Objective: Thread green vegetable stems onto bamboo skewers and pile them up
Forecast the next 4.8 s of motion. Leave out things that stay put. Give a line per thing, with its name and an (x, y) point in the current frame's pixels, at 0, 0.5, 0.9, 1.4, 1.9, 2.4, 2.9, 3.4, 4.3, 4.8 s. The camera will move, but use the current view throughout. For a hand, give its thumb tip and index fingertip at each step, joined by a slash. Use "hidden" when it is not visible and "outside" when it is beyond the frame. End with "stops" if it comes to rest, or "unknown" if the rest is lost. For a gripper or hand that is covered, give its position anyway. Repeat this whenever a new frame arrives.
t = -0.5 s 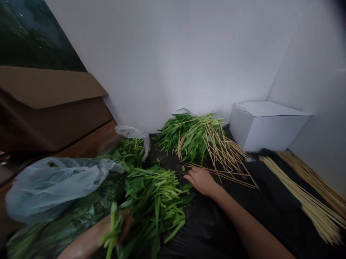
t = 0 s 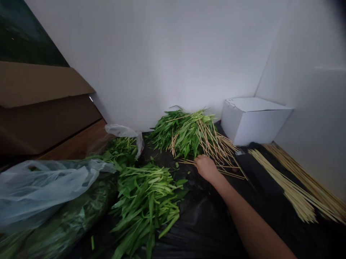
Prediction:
bamboo skewer: (208, 165) (200, 162) (201, 161) (202, 170) (199, 169) (186, 164) (180, 170) (182, 168) (180, 170) (182, 173)
leafy green stem: hidden hidden hidden hidden (161, 166) (147, 160) (150, 162) (151, 162) (150, 164) (150, 166)
right hand: (196, 163)/(196, 165) (192, 160)/(190, 161) (191, 160)/(189, 160) (189, 167)/(187, 168) (189, 168)/(188, 169) (184, 164)/(181, 160) (181, 170)/(174, 164) (182, 168)/(175, 162) (182, 171)/(174, 164) (180, 173)/(174, 167)

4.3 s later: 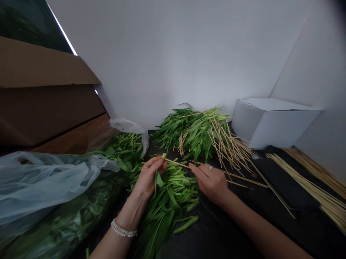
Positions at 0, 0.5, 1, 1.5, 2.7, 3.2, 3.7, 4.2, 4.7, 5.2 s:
bamboo skewer: (200, 172) (202, 175) (202, 175) (203, 181) (211, 163) (211, 166) (206, 166) (204, 168) (203, 171) (204, 171)
leafy green stem: (161, 163) (162, 164) (163, 165) (180, 174) (205, 164) (203, 166) (199, 167) (190, 169) (187, 169) (186, 170)
leafy green stem: hidden hidden hidden hidden hidden hidden (176, 174) (158, 158) (163, 161) (163, 161)
left hand: (164, 160)/(162, 158) (165, 162)/(164, 160) (167, 163)/(165, 161) (183, 177)/(182, 172) (168, 171)/(177, 170) (170, 178)/(185, 164) (177, 175)/(180, 172) (158, 158)/(157, 154) (165, 161)/(165, 157) (165, 160)/(164, 157)
right hand: (199, 172)/(189, 165) (197, 175)/(189, 168) (197, 176)/(189, 168) (191, 179)/(185, 173) (207, 165)/(201, 161) (205, 166)/(198, 163) (203, 166)/(197, 165) (200, 169)/(194, 163) (200, 172)/(191, 165) (199, 172)/(191, 166)

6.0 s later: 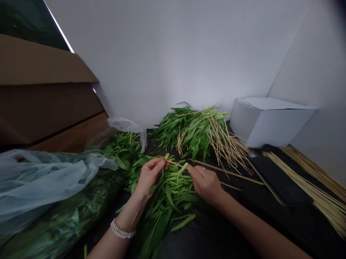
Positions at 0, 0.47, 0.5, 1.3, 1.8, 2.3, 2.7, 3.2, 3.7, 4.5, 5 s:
bamboo skewer: (199, 173) (202, 171) (203, 168) (213, 157) (201, 167) (200, 169) (200, 169) (199, 171) (199, 171) (199, 173) (199, 178)
leafy green stem: (182, 170) (183, 168) (185, 167) (207, 158) (186, 166) (184, 167) (183, 167) (183, 167) (183, 167) (182, 169) (179, 180)
leafy green stem: (164, 160) (179, 166) (181, 165) (204, 155) (182, 162) (180, 164) (179, 164) (179, 164) (179, 164) (178, 166) (174, 178)
leafy green stem: hidden hidden hidden (171, 173) (160, 157) (161, 158) (161, 158) (161, 158) (161, 158) (166, 161) (166, 178)
left hand: (166, 161)/(166, 160) (173, 166)/(178, 167) (172, 165)/(178, 167) (172, 174)/(175, 172) (161, 159)/(161, 153) (163, 160)/(163, 155) (161, 159)/(162, 157) (162, 158)/(162, 157) (162, 158)/(162, 158) (168, 163)/(168, 164) (172, 167)/(174, 162)
right hand: (195, 174)/(186, 167) (197, 171)/(188, 165) (198, 169)/(190, 164) (210, 160)/(205, 157) (197, 168)/(189, 162) (195, 170)/(187, 163) (195, 170)/(187, 164) (194, 171)/(187, 164) (194, 171)/(187, 164) (193, 174)/(185, 166) (190, 183)/(184, 176)

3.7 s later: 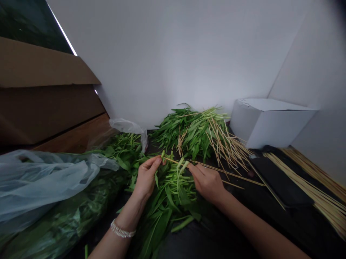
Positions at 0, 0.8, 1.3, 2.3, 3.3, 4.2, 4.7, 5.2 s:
bamboo skewer: (200, 171) (199, 173) (199, 178) (201, 169) (201, 170) (202, 173) stops
leafy green stem: (183, 168) (182, 170) (180, 181) (185, 168) (184, 168) stops
leafy green stem: (180, 165) (178, 167) (175, 178) (181, 166) (180, 165) (179, 167) stops
leafy green stem: (162, 158) (167, 161) (166, 178) (172, 162) stops
leafy green stem: hidden hidden hidden (160, 161) (160, 161) (166, 165) stops
left hand: (162, 159)/(163, 159) (169, 164)/(169, 164) (173, 168)/(174, 162) (162, 159)/(163, 155) (162, 160)/(162, 157) (167, 162)/(167, 161) stops
right hand: (194, 171)/(187, 164) (194, 174)/(185, 167) (190, 183)/(184, 177) (197, 171)/(188, 165) (197, 170)/(188, 165) (195, 173)/(186, 167) stops

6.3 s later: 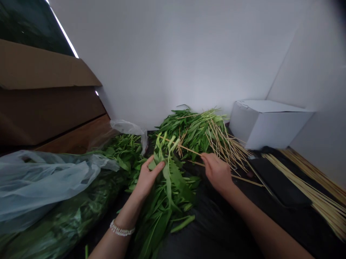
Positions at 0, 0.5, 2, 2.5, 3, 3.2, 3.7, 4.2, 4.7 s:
bamboo skewer: (197, 154) (203, 143) (281, 94) (176, 141) (184, 128) (187, 130) stops
bamboo skewer: (230, 176) (230, 176) (230, 176) (230, 176) (230, 176) (230, 176) (226, 175) (225, 173) (218, 171)
leafy green stem: (174, 147) (189, 129) (283, 90) (160, 135) hidden hidden hidden hidden hidden
leafy green stem: (171, 143) (187, 125) (285, 81) (156, 133) hidden hidden hidden hidden hidden
leafy green stem: (164, 140) (182, 120) (291, 68) (149, 129) hidden hidden hidden hidden hidden
leafy green stem: (159, 142) (177, 121) (289, 61) (144, 131) hidden hidden hidden hidden hidden
left hand: (165, 162)/(164, 156) (183, 186)/(184, 175) (183, 191)/(184, 176) (183, 191)/(183, 175) (183, 191)/(184, 176) (183, 191)/(184, 176) (161, 165)/(161, 150) (158, 165)/(156, 154) (172, 175)/(175, 173)
right hand: (204, 158)/(200, 156) (210, 154)/(205, 150) (268, 123)/(269, 124) (191, 151)/(186, 149) (182, 129)/(180, 126) (194, 137)/(190, 136) (206, 166)/(205, 168) (206, 167)/(202, 168) (197, 167)/(189, 162)

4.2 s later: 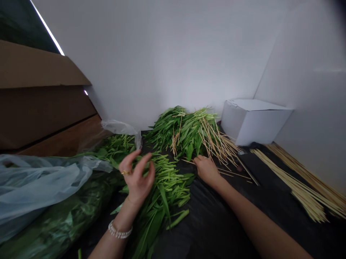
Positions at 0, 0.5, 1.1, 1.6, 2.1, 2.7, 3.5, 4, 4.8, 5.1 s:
bamboo skewer: (215, 168) (206, 166) (195, 168) (195, 169) (193, 169) (191, 170) (202, 161) (204, 160) (204, 161) (203, 163)
leafy green stem: hidden (165, 169) (158, 158) (162, 160) (162, 160) (164, 163) (187, 160) (189, 160) (187, 159) (186, 160)
left hand: (152, 163)/(149, 153) (166, 174)/(168, 171) (160, 161)/(159, 159) (163, 163)/(165, 158) (163, 163)/(164, 160) (165, 165)/(166, 164) (167, 166)/(170, 166) (170, 171)/(171, 170) (165, 174)/(172, 170) (166, 171)/(167, 171)
right hand: (199, 164)/(196, 165) (190, 164)/(183, 160) (188, 168)/(180, 161) (187, 168)/(180, 162) (187, 169)/(179, 163) (186, 171)/(179, 165) (196, 161)/(190, 158) (197, 161)/(191, 157) (195, 162)/(189, 157) (193, 162)/(188, 159)

